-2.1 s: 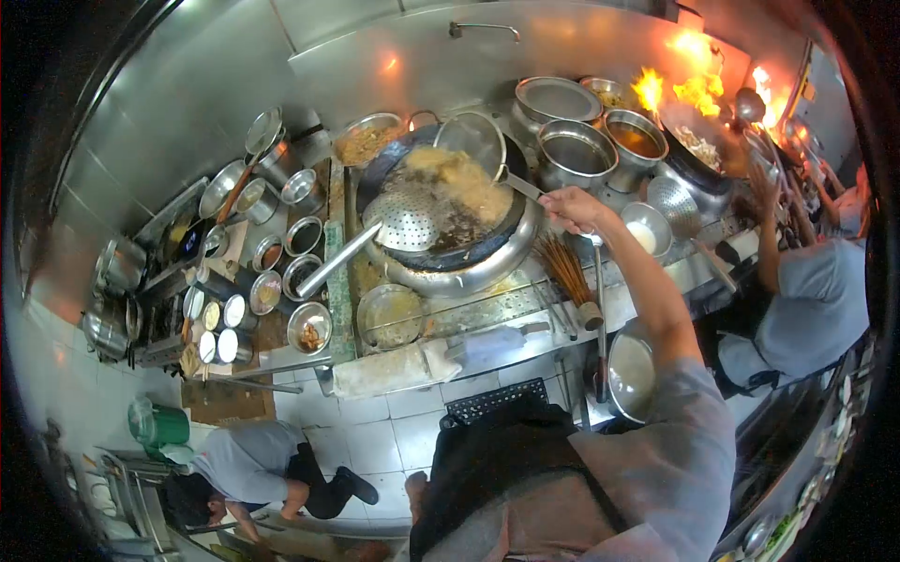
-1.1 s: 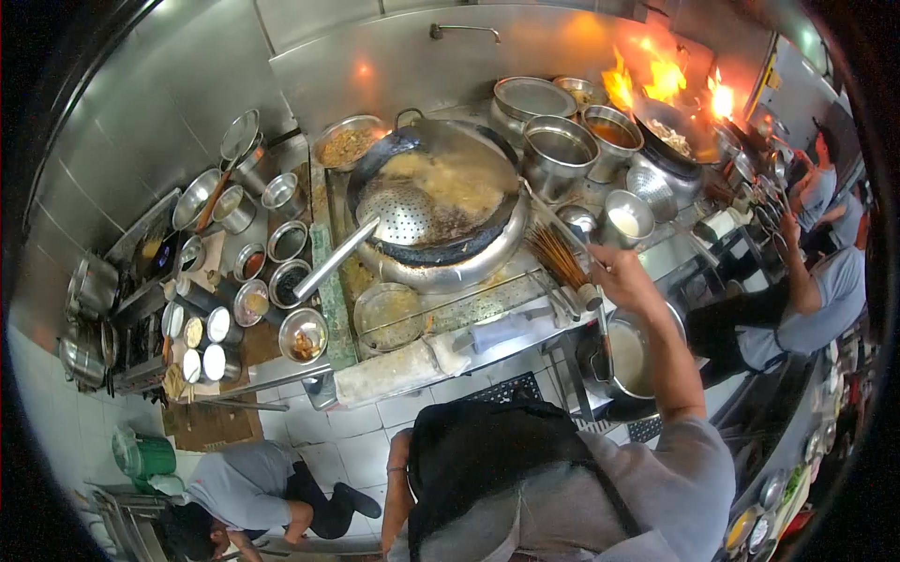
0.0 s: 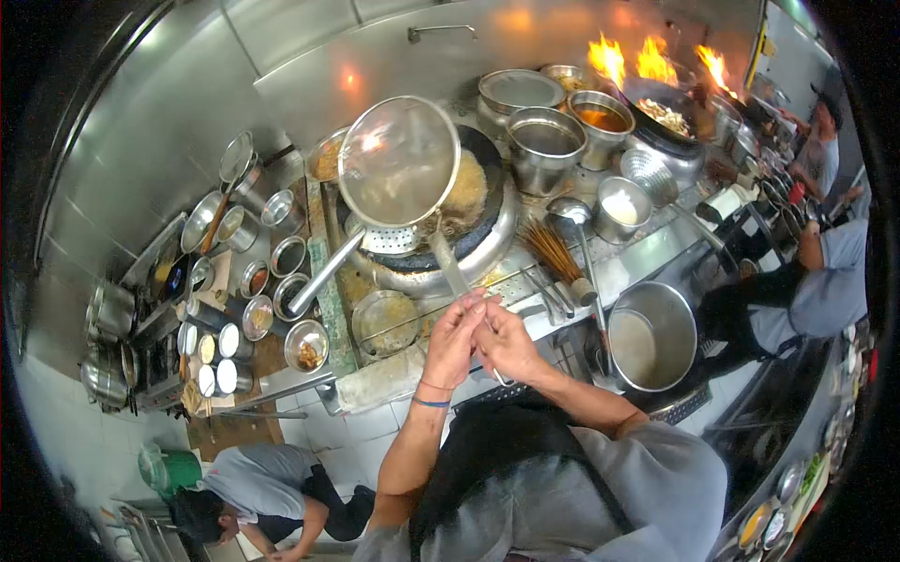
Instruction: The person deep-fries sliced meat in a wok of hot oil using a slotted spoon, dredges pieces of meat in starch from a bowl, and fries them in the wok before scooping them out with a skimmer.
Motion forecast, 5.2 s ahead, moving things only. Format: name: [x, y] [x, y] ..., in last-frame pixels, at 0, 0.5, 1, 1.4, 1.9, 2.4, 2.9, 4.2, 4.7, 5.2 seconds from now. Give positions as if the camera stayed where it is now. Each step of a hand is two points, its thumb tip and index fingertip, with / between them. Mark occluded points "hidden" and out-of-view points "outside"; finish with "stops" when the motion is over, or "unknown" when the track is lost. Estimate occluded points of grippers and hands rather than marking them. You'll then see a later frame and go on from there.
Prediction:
round fine-mesh skimmer: [399, 162] [311, 160] [370, 139] [343, 150] [355, 156] [379, 154] [403, 173] [382, 172] [382, 155] [381, 150]
long-handled steel ladle: [568, 214] [569, 214] [572, 211] [548, 163] [412, 141] [460, 173] [420, 153] [393, 137] [396, 119] [400, 122]
batch of browned meat slices: hidden hidden hidden hidden hidden hidden [380, 174] [367, 172] [369, 161] [371, 154]
left hand: [475, 309]/[484, 296] [314, 268]/[321, 274] [340, 230]/[340, 240] [316, 241]/[316, 254] [328, 232]/[330, 243] [345, 225]/[347, 232] [378, 236]/[377, 242] [370, 247]/[373, 254] [370, 247]/[379, 250] [378, 245]/[388, 246]
right hand: [474, 327]/[465, 310] [607, 342]/[615, 329] [618, 325]/[617, 317] [608, 319]/[608, 316] [457, 214]/[465, 212] [429, 239]/[432, 245] [433, 197]/[437, 203] [464, 231]/[458, 206] [471, 232]/[466, 198] [467, 232]/[464, 199]

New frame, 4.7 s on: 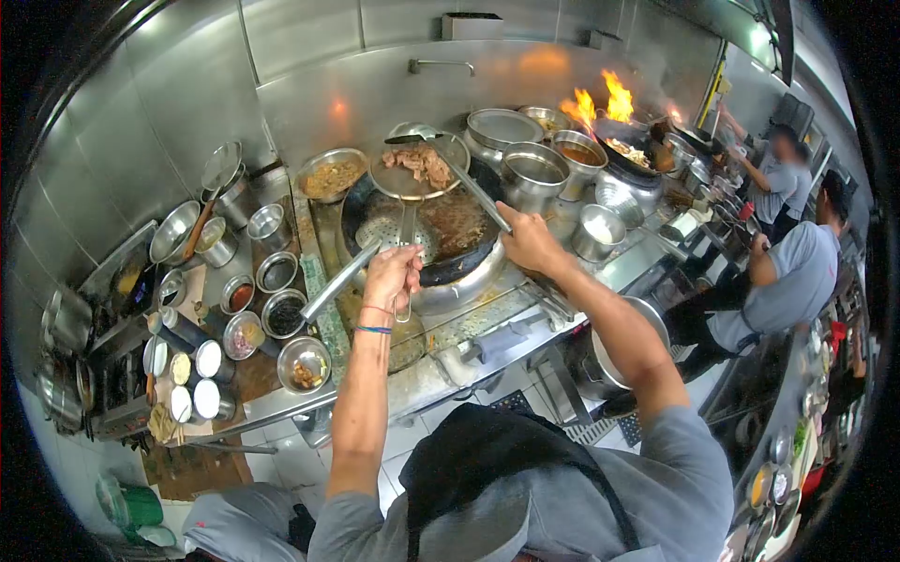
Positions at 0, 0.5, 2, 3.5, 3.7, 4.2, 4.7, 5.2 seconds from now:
round fine-mesh skimmer: [416, 164] [411, 162] [438, 100] [551, 160] stops
long-handled steel ladle: [411, 139] [417, 140] [566, 168] [685, 245] [711, 293] [739, 378] [768, 421] [783, 448]
batch of browned meat slices: [419, 164] [415, 160] [567, 171] [685, 248] [710, 296] [738, 379] [767, 422] [781, 450]
left hand: [412, 246]/[419, 250] [415, 247]/[423, 249] [442, 189]/[445, 199] [550, 220]/[559, 232] [552, 257]/[567, 270] [562, 339]/[563, 343] [648, 423]/[645, 425] [666, 442]/[661, 444]
right hand: [510, 234]/[504, 205] [509, 233]/[504, 205] [649, 280]/[630, 273] [689, 349]/[688, 353] [693, 389]/[692, 394] [701, 464]/[700, 465] [725, 502]/[723, 506] [733, 512]/[732, 512]

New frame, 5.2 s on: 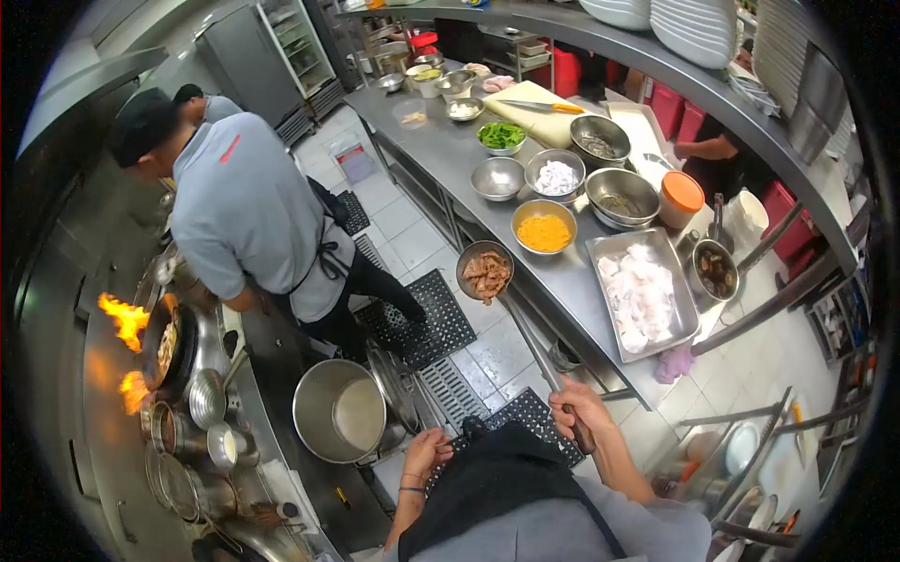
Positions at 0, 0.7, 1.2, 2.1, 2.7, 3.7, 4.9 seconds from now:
long-handled steel ladle: [485, 270] [449, 240] [476, 178] [517, 113] [458, 69] [623, 126] [596, 165]
batch of browned meat slices: [487, 274] [445, 241] [478, 175] [515, 114] [457, 70] [614, 119] [605, 191]
left hand: [437, 432]/[441, 430] [389, 401]/[394, 401] [437, 371]/[442, 375] [462, 302]/[465, 315] [424, 257]/[424, 260] [440, 275]/[436, 285] [430, 390]/[429, 398]
right hand: [554, 398]/[555, 393] [506, 345]/[512, 343] [551, 277]/[548, 275] [575, 184]/[568, 180] [478, 85]/[481, 89] [599, 219]/[612, 210] [611, 321]/[616, 317]

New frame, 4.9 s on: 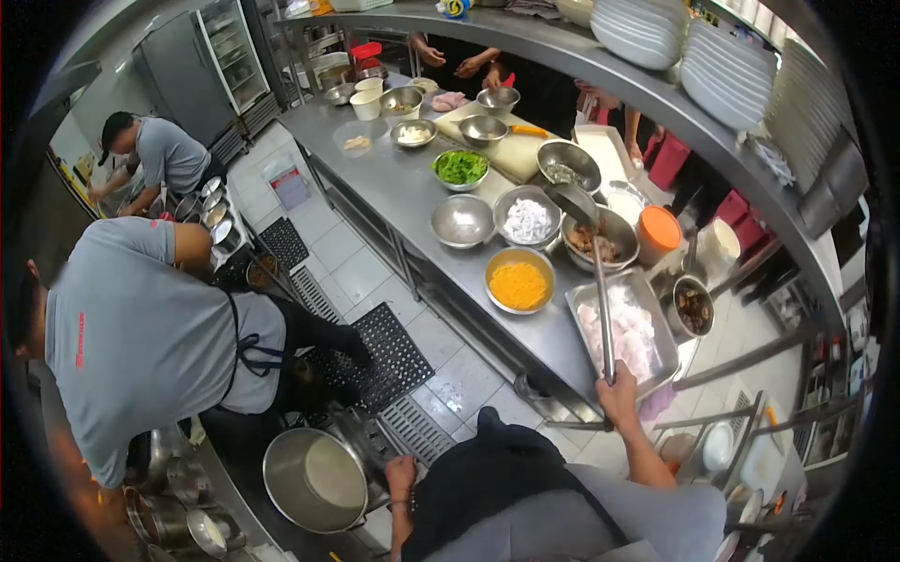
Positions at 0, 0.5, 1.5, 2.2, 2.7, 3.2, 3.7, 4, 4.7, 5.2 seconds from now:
long-handled steel ladle: [574, 205] [359, 427] outside outside stops
left hand: [411, 458]/[411, 465] [391, 536]/[397, 544] outside unknown
right hand: [603, 383]/[608, 377] [496, 488]/[497, 484] [316, 560]/[311, 551] outside outside outside outside outside outside outside

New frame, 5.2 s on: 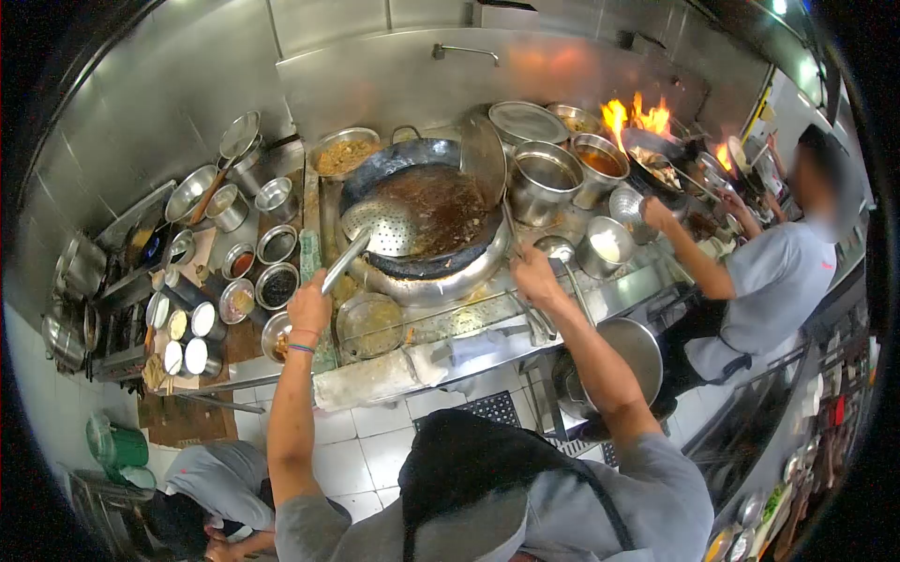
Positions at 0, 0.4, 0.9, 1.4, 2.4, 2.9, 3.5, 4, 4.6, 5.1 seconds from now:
round fine-mesh skimmer: [481, 162] [466, 193] [431, 170] [382, 53] [553, 159] stops
left hand: [322, 296]/[323, 275] [314, 395]/[298, 373] [393, 509]/[389, 507] [363, 483]/[366, 484] [370, 450]/[376, 448] [521, 550]/[541, 544] outside outside [631, 510]/[635, 488] [660, 498]/[667, 495]
right hand: [514, 264]/[509, 253] [510, 245]/[510, 244] [498, 221]/[491, 214] [413, 122]/[409, 103] [579, 222]/[562, 221] [601, 431]/[589, 427] [612, 521]/[609, 511] [608, 532]/[607, 527] [604, 506]/[602, 500] [680, 545]/[679, 541]

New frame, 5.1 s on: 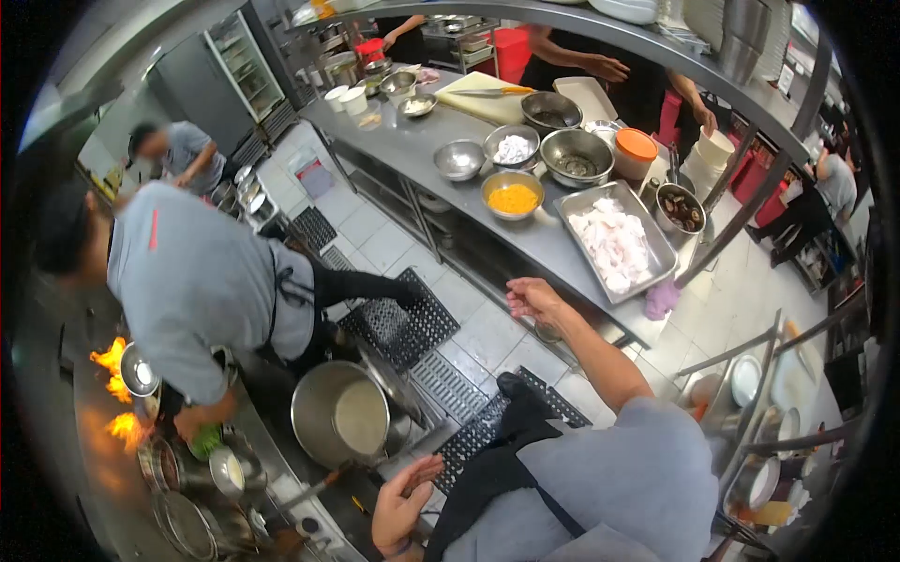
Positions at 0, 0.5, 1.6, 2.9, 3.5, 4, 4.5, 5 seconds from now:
steel bowl of starch-coated meat: [512, 146] [512, 146] [488, 115] outside outside outside outside outside
metal tongs: [321, 555] [321, 555] [321, 555] [321, 555] outside outside outside outside
left hand: [432, 483]/[430, 455] [506, 190]/[509, 195] [468, 142]/[472, 140] outside outside outside outside outside
right hand: [514, 284]/[510, 284] [524, 211]/[518, 209] [534, 226]/[533, 222] [339, 549]/[333, 549] outside/[314, 555] outside outside outside

